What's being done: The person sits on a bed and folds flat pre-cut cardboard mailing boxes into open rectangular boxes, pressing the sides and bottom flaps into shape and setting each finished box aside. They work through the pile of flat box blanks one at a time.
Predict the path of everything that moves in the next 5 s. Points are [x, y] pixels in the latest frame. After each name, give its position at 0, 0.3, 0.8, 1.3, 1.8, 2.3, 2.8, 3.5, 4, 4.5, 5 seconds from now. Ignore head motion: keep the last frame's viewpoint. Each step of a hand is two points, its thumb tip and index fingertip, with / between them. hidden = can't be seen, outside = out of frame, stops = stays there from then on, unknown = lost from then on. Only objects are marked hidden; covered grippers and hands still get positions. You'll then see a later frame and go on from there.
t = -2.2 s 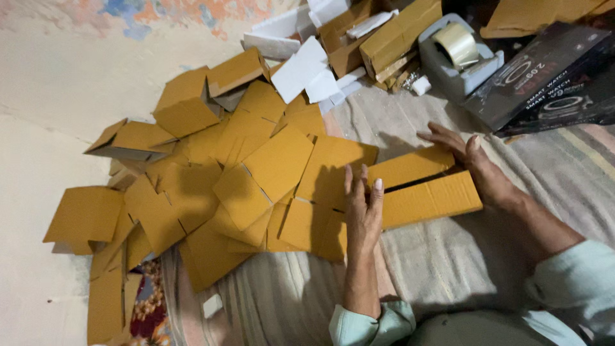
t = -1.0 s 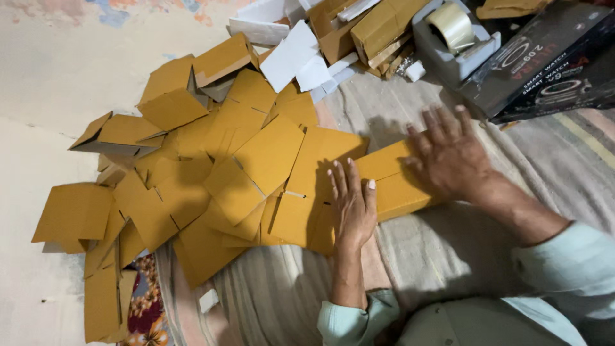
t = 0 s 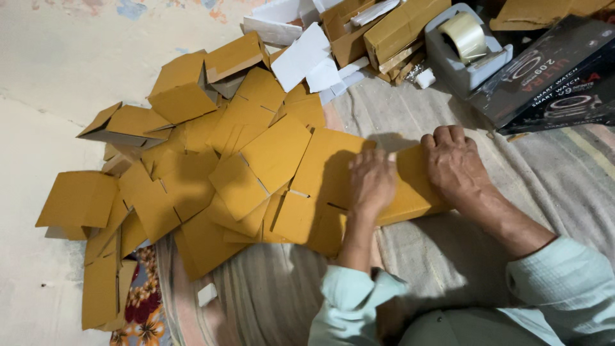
left hand: [388, 161]/[381, 157] [406, 158]/[405, 151] [383, 161]/[375, 160] [393, 171]/[386, 150] [391, 165]/[385, 159] [388, 166]/[382, 144] [400, 221]/[377, 182] [372, 189]/[366, 191] [385, 178]/[372, 153] [378, 165]/[366, 154] [381, 167]/[365, 158]
right hand: [435, 165]/[430, 146] [432, 163]/[430, 146] [432, 161]/[429, 145] [412, 156]/[411, 143] [424, 144]/[441, 141] [416, 180]/[429, 136] [432, 203]/[426, 162] [451, 167]/[462, 158] [409, 173]/[408, 140] [425, 148]/[433, 119] [407, 154]/[414, 125]

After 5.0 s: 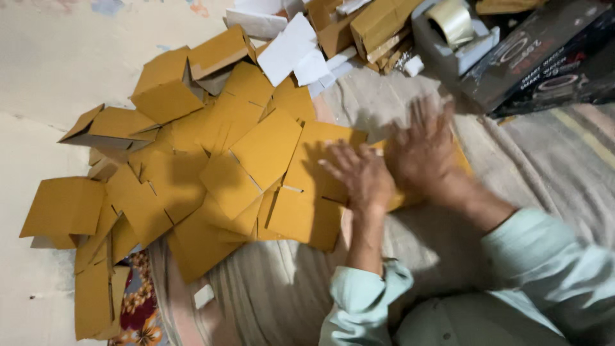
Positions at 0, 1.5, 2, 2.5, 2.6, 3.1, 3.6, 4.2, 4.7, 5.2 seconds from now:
left hand: [374, 157]/[357, 149] [375, 143]/[366, 147] [370, 148]/[361, 151] [372, 155]/[357, 143] [384, 161]/[358, 149] [382, 162]/[367, 143] [367, 161]/[350, 153] [391, 159]/[374, 140] [400, 209]/[384, 169] [392, 198]/[386, 169]
right hand: [399, 143]/[405, 113] [406, 141]/[419, 142] [408, 138]/[416, 112] [416, 147]/[429, 111] [408, 156]/[423, 119] [406, 149]/[408, 114] [425, 134]/[431, 97] [408, 150]/[408, 118] [401, 217]/[394, 172] [411, 206]/[408, 168]

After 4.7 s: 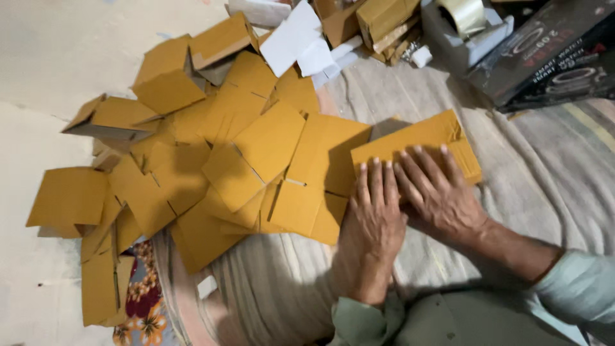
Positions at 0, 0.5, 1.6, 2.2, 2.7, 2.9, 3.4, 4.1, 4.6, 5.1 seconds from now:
mustard cardboard mailing box: [415, 159] [411, 156] [411, 162] [397, 163] [406, 178] [400, 174] [403, 171] [402, 178] [410, 173] [410, 177]
left hand: [403, 204]/[388, 164] [396, 193]/[391, 164] [373, 168]/[374, 163] [334, 195]/[326, 169] [365, 205]/[342, 174] [364, 204]/[344, 173] [363, 200]/[365, 169] [371, 180]/[349, 165] [353, 196]/[347, 163] [392, 178]/[369, 159]
right hand: [404, 212]/[398, 167] [415, 202]/[413, 163] [444, 142]/[452, 125] [452, 201]/[455, 171] [448, 157]/[450, 132] [426, 156]/[415, 126] [431, 159]/[431, 149] [416, 160]/[444, 118] [358, 193]/[363, 160] [420, 153]/[433, 117]

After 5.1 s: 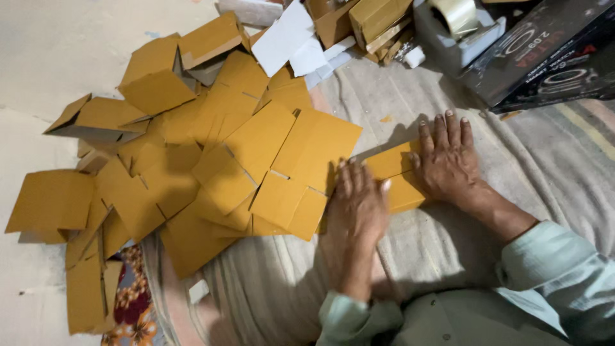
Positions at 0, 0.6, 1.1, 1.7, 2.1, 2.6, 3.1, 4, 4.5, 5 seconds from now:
left hand: [386, 179]/[362, 160] [369, 153]/[364, 156] [370, 159]/[364, 160] [380, 161]/[373, 162] [367, 158]/[364, 157] [377, 152]/[372, 156] [403, 219]/[381, 170] [389, 203]/[365, 175] [370, 149]/[364, 154] [369, 155]/[367, 157]
right hand: [414, 154]/[426, 118] [419, 150]/[421, 129] [428, 152]/[426, 132] [424, 155]/[424, 132] [384, 158]/[389, 152] [400, 148]/[406, 144] [400, 216]/[388, 167] [418, 194]/[421, 142] [395, 146]/[409, 145] [403, 147]/[415, 145]

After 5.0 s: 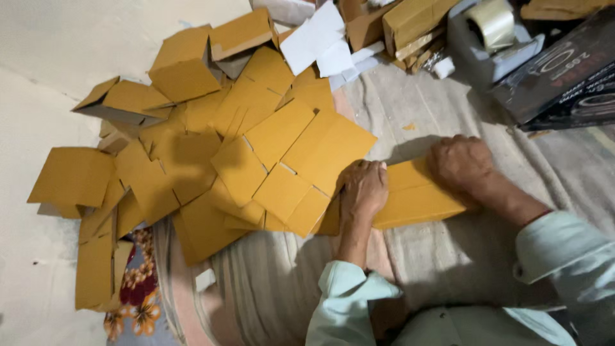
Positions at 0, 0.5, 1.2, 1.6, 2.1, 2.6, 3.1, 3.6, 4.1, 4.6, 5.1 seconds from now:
mustard cardboard mailing box: [419, 190] [419, 190] [420, 186] [419, 186] [421, 197] [319, 215] hidden hidden hidden hidden hidden
mustard cardboard box blank: [314, 171] [314, 171] [314, 171] [314, 171] [314, 171] [314, 171] [321, 169] [427, 175] [416, 175] [414, 165] [420, 169]
left hand: [386, 162]/[383, 163] [410, 216]/[386, 174] [397, 187]/[383, 164] [396, 166]/[385, 161] [378, 195]/[361, 173] [338, 216]/[351, 193] [336, 169]/[354, 156] [374, 220]/[378, 219] [314, 201]/[331, 177] [396, 217]/[323, 180] [382, 215]/[347, 149]
right hand: [421, 157]/[434, 156] [422, 207]/[432, 148] [409, 200]/[408, 165] [408, 178]/[411, 161] [449, 196]/[468, 165] [377, 220]/[351, 186] [392, 251]/[384, 227] [489, 171]/[482, 159] [483, 161]/[475, 138] [490, 150]/[476, 115] [474, 196]/[486, 148]

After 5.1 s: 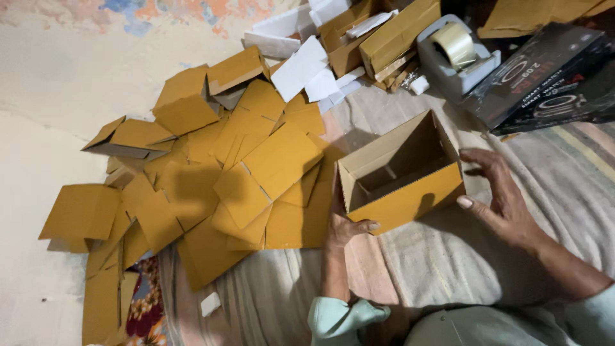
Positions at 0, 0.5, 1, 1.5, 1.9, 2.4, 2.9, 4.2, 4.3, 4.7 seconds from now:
mustard cardboard box blank: [400, 173] [399, 177] [399, 180] [394, 189] [400, 186] [406, 180] [407, 183] [408, 185] stops
left hand: [377, 225]/[340, 166] [383, 214]/[366, 176] [366, 194]/[339, 169] [378, 201]/[357, 172] [381, 206]/[351, 176] [371, 207]/[346, 180] [408, 161]/[393, 149] [400, 161]/[391, 159] [382, 166]/[373, 167] [393, 174]/[366, 161]
right hand: [460, 198]/[464, 153] [439, 195]/[428, 167] [442, 170]/[446, 120] [393, 184]/[392, 150] [401, 167]/[402, 134] [379, 184]/[376, 156] [417, 164]/[422, 142] [412, 164]/[422, 153] [409, 163]/[424, 148] [401, 170]/[424, 157]

